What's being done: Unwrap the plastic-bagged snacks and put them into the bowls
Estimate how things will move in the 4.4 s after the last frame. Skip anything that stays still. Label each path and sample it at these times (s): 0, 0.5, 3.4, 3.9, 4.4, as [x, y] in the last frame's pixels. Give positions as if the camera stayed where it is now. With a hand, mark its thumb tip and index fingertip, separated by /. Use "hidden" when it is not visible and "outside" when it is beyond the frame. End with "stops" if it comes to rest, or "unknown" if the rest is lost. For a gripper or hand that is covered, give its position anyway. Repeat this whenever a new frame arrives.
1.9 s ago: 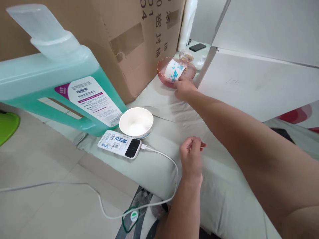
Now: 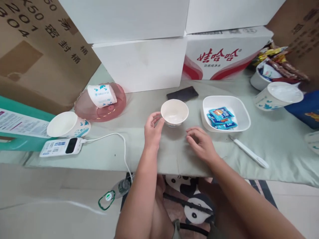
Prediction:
yellow wrapped snack pack: [107, 66] [107, 66] hidden [50, 70] hidden
left hand: [163, 118]/[160, 115] [121, 118]/[123, 115] [121, 127]/[119, 134] [119, 127]/[118, 134] [152, 128]/[153, 130]
right hand: [187, 137]/[188, 140] [153, 147]/[152, 149] unknown

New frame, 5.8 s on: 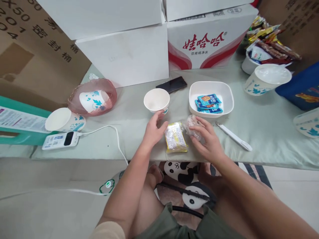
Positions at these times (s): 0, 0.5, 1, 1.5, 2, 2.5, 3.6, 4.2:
yellow wrapped snack pack: [175, 137] [175, 137] [176, 127] [179, 127] [179, 123] stops
bundle of pinkish-beige snack packets: [194, 128] [193, 128] [194, 129] [199, 131] [196, 130] [192, 131] [209, 129] [206, 131]
clear plastic wrap: [194, 128] [193, 128] [193, 129] [199, 131] [196, 130] [192, 131] [207, 129] [204, 131]
left hand: [167, 122]/[165, 111] [168, 123]/[167, 113] [175, 124]/[170, 113] [175, 124]/[174, 119] [163, 122]/[156, 126] [160, 130]/[151, 133] [174, 128]/[166, 134] [203, 141]/[193, 124]
right hand: [192, 136]/[187, 129] [195, 139]/[186, 132] [197, 142]/[189, 130] [192, 153]/[205, 158] [202, 138]/[219, 148] [203, 138]/[221, 151] [213, 130]/[208, 122] [210, 138]/[200, 125]

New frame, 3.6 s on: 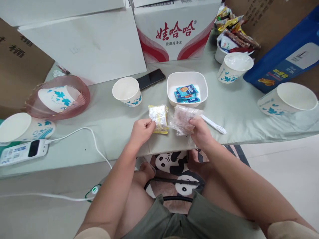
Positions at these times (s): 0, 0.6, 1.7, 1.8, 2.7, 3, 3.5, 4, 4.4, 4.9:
bundle of pinkish-beige snack packets: [185, 119] [181, 121] [173, 123] [172, 122] [159, 115] [153, 113] [167, 112] [145, 103] [167, 113] [181, 122]
clear plastic wrap: [183, 120] [179, 121] [173, 124] [172, 123] [159, 115] [153, 113] [167, 112] [145, 103] [167, 113] [178, 122]
white craft knife: [213, 123] [213, 123] [213, 123] [213, 123] [204, 119] [199, 130] [179, 125] [191, 124] [210, 127] [210, 127]
left hand: [153, 123]/[144, 129] [177, 131]/[167, 116] [177, 130]/[164, 111] [174, 125]/[163, 112] [159, 118]/[153, 110] [148, 114]/[145, 106] [168, 121]/[166, 111] [140, 107]/[132, 99] [166, 117]/[158, 110] [171, 117]/[167, 118]
right hand: [188, 119]/[184, 113] [182, 127]/[175, 116] [182, 121]/[180, 120] [179, 124]/[178, 120] [196, 120]/[196, 114] [196, 130]/[198, 131] [175, 129]/[176, 129] [189, 126]/[187, 124] [188, 126]/[188, 112] [185, 131]/[186, 112]

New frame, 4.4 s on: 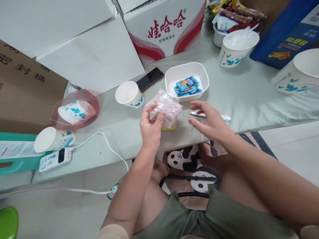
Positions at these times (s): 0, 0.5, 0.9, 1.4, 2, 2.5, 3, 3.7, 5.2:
bundle of pinkish-beige snack packets: [167, 108] [182, 117] [177, 119] [180, 119] [173, 128] [169, 129] [174, 126] [171, 125] [177, 117]
clear plastic wrap: [167, 108] [180, 116] [169, 117] [166, 118] [167, 128] [158, 129] [159, 136] [163, 138] [145, 124]
left hand: [165, 112]/[157, 107] [170, 112]/[167, 114] [152, 104]/[150, 111] [155, 121]/[152, 107] [156, 109]/[156, 112] [138, 106]/[135, 110] [153, 130]/[149, 111] [141, 98]/[140, 109] [103, 102]/[109, 107]
right hand: [190, 118]/[189, 104] [188, 124]/[186, 105] [185, 119]/[181, 110] [184, 114]/[182, 105] [177, 119]/[177, 110] [185, 112]/[171, 119] [179, 126]/[177, 104] [184, 118]/[170, 113] [182, 115]/[178, 109]

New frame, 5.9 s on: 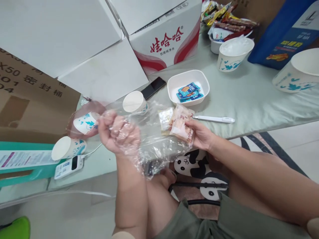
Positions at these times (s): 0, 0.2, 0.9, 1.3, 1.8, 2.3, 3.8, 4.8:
bundle of pinkish-beige snack packets: [182, 124] [181, 127] [198, 72] [187, 87] stops
clear plastic wrap: [147, 136] [134, 134] [146, 133] [165, 153] [171, 129] [178, 141] [176, 127] [178, 128]
left hand: [100, 116]/[109, 127] [87, 118]/[90, 126] [105, 112]/[108, 120] [134, 107]/[135, 116] [145, 111]/[144, 117] [159, 115]/[156, 122] [149, 120]/[147, 120] [150, 123]/[150, 120]
right hand: [182, 123]/[175, 118] [180, 127]/[177, 118] [191, 82]/[196, 64] [174, 129]/[173, 110] [197, 109]/[194, 109] [215, 113]/[220, 92] [204, 119]/[203, 113] [198, 110]/[200, 112]

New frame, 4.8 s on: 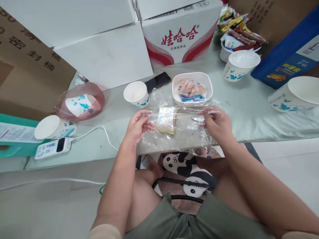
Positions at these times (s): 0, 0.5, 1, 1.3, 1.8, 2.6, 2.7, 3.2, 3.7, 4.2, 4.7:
clear plastic wrap: [177, 126] [192, 122] [198, 127] [182, 134] [176, 135] [168, 123] [171, 123] [174, 124] [172, 134] [172, 131] [175, 124]
left hand: [150, 116]/[150, 113] [148, 115]/[145, 116] [148, 123]/[148, 123] [148, 109]/[149, 120] [153, 124]/[153, 112] [163, 120]/[162, 113] [159, 117]/[158, 113] [172, 125]/[172, 122] [169, 129]/[169, 130] [157, 115]/[158, 118] [169, 124]/[166, 117]
right hand: [200, 112]/[201, 114] [210, 115]/[210, 121] [224, 122]/[225, 132] [216, 123]/[213, 142] [205, 124]/[204, 126] [179, 122]/[184, 124] [179, 121]/[185, 123] [181, 124]/[182, 117] [183, 125]/[185, 126] [188, 118]/[188, 116] [180, 125]/[182, 122]

